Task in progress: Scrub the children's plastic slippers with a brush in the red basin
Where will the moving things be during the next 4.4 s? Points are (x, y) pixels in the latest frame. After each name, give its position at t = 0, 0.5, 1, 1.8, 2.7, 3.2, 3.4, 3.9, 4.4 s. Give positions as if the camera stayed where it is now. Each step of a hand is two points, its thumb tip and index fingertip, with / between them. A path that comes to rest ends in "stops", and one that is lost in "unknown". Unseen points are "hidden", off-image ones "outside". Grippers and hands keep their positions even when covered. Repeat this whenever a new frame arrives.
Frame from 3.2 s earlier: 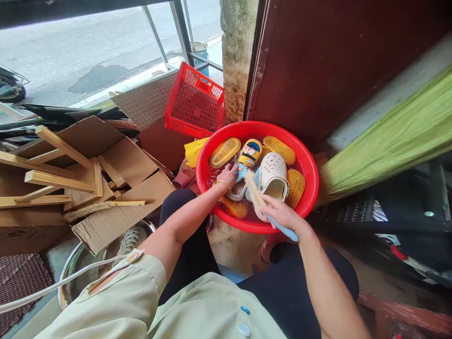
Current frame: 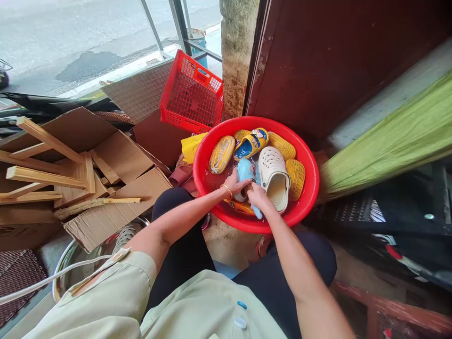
scrub brush with blue handle: (252, 200) (269, 220) (288, 216) (286, 207) (283, 173) (261, 187) (261, 190) (263, 170) (261, 181)
light blue child's clog: (244, 177) (240, 179) (247, 174) (273, 158) (262, 183) (256, 195) stops
yellow sandal with blue insole: (251, 144) (251, 144) (251, 144) (251, 144) (251, 144) (251, 144) (250, 149) (256, 159) (248, 175)
left hand: (252, 180)/(240, 170) (245, 166)/(242, 169) unknown
right hand: (248, 190)/(245, 188) (259, 220)/(252, 213) (274, 212)/(268, 201) (278, 204)/(276, 190) (277, 177)/(280, 163) (261, 192)/(259, 182) (259, 198)/(257, 186) (261, 181)/(263, 167) (257, 189)/(255, 178)

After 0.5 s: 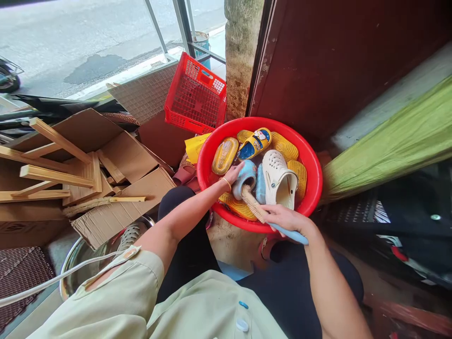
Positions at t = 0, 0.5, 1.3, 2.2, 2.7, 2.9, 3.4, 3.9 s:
scrub brush with blue handle: (272, 219) (291, 216) (289, 207) (287, 173) (264, 187) (264, 190) (267, 170) (264, 181)
light blue child's clog: (244, 178) (251, 173) (280, 156) (267, 181) (261, 194) stops
yellow sandal with blue insole: (254, 144) (254, 144) (254, 144) (254, 144) (254, 144) (255, 148) (262, 158) (253, 174)
right hand: (262, 220)/(255, 212) (277, 211)/(271, 201) (281, 204)/(279, 190) (280, 177)/(283, 164) (264, 192)/(262, 182) (262, 198)/(260, 186) (265, 181)/(266, 167) (260, 189)/(258, 178)

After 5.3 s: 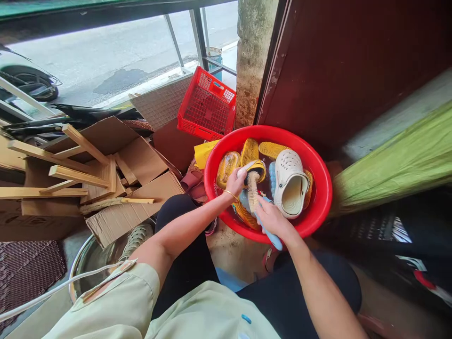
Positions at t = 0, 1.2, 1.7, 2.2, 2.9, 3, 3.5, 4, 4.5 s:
scrub brush with blue handle: (261, 211) (276, 197) (248, 205) (291, 176) (286, 202) (293, 199) (268, 199) (272, 192) (276, 177)
yellow sandal with blue insole: (253, 171) (252, 169) (256, 170) (262, 171) (247, 168) (251, 166) (262, 171) stops
yellow sandal with blue insole: (227, 169) (227, 169) (227, 169) (227, 169) (230, 168) (230, 167) (231, 166) (237, 171) (249, 171)
right hand: (256, 205)/(250, 201) (273, 195)/(272, 186) (251, 207)/(246, 192) (284, 186)/(287, 174) (287, 208)/(284, 196) (291, 204)/(289, 190) (267, 201)/(264, 190) (268, 196)/(265, 185) (272, 183)/(270, 173)

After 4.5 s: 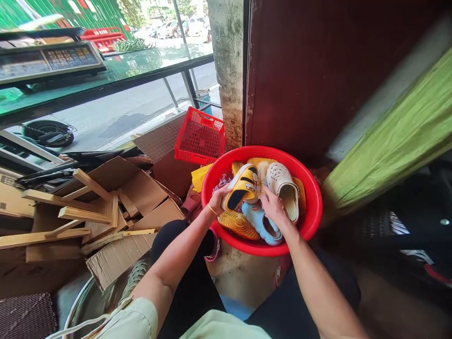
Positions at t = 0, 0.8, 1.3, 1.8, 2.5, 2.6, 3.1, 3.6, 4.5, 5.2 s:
scrub brush with blue handle: (266, 188) (253, 209) (251, 225) (271, 231) (267, 218) (269, 217) (276, 204) (275, 205) (261, 220) (287, 216)
yellow sandal with blue insole: (241, 186) (238, 183) (230, 178) (228, 184) (221, 186) (221, 186) (221, 186) (221, 186) (221, 186) hidden
yellow clog with teal insole: (238, 225) (238, 225) (238, 225) (238, 225) (238, 225) (238, 225) (231, 183) (241, 188) (247, 193) (229, 185)
left hand: (232, 191)/(239, 184) (235, 183)/(236, 180) (228, 180)/(228, 177) (234, 204)/(239, 198) (246, 229)/(253, 214) (243, 231)/(254, 214) (238, 201)/(240, 181) (239, 188)/(247, 186) (242, 185)/(248, 187) (223, 179)/(222, 176)
right hand: (263, 194)/(261, 186) (250, 211)/(246, 201) (243, 220)/(238, 215) (265, 233)/(262, 223) (261, 220)/(259, 211) (262, 219)/(260, 210) (271, 199)/(276, 191) (268, 203)/(264, 195) (253, 208)/(250, 202) (278, 208)/(274, 199)

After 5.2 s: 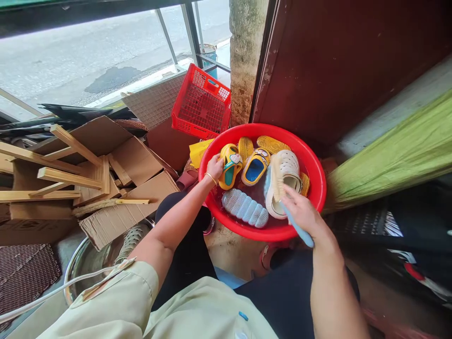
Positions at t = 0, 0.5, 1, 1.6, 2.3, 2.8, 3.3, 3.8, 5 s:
scrub brush with blue handle: (289, 207) (300, 192) (289, 196) (263, 193) (254, 220) (271, 231) (286, 220) (290, 228) (290, 225)
yellow sandal with blue insole: (256, 167) (260, 168) (255, 173) (246, 184) (251, 182) (243, 166) (249, 175) stops
yellow clog with teal strap: (273, 145) (273, 145) (273, 145) (273, 145) (273, 145) (273, 145) (273, 145) (273, 145) (255, 140)
left hand: (223, 158)/(223, 155) (258, 179)/(250, 169) (248, 182)/(246, 174) (235, 199)/(240, 186) (238, 184)/(243, 188) (235, 169)/(234, 164) (256, 187)/(257, 175) (255, 151)/(258, 143) (254, 141)/(254, 148)
right hand: (281, 198)/(277, 188) (299, 195)/(303, 185) (288, 197)/(291, 186) (265, 204)/(263, 190) (250, 215)/(248, 202) (266, 226)/(264, 214) (281, 215)/(279, 209) (288, 215)/(286, 211) (291, 218)/(292, 211)

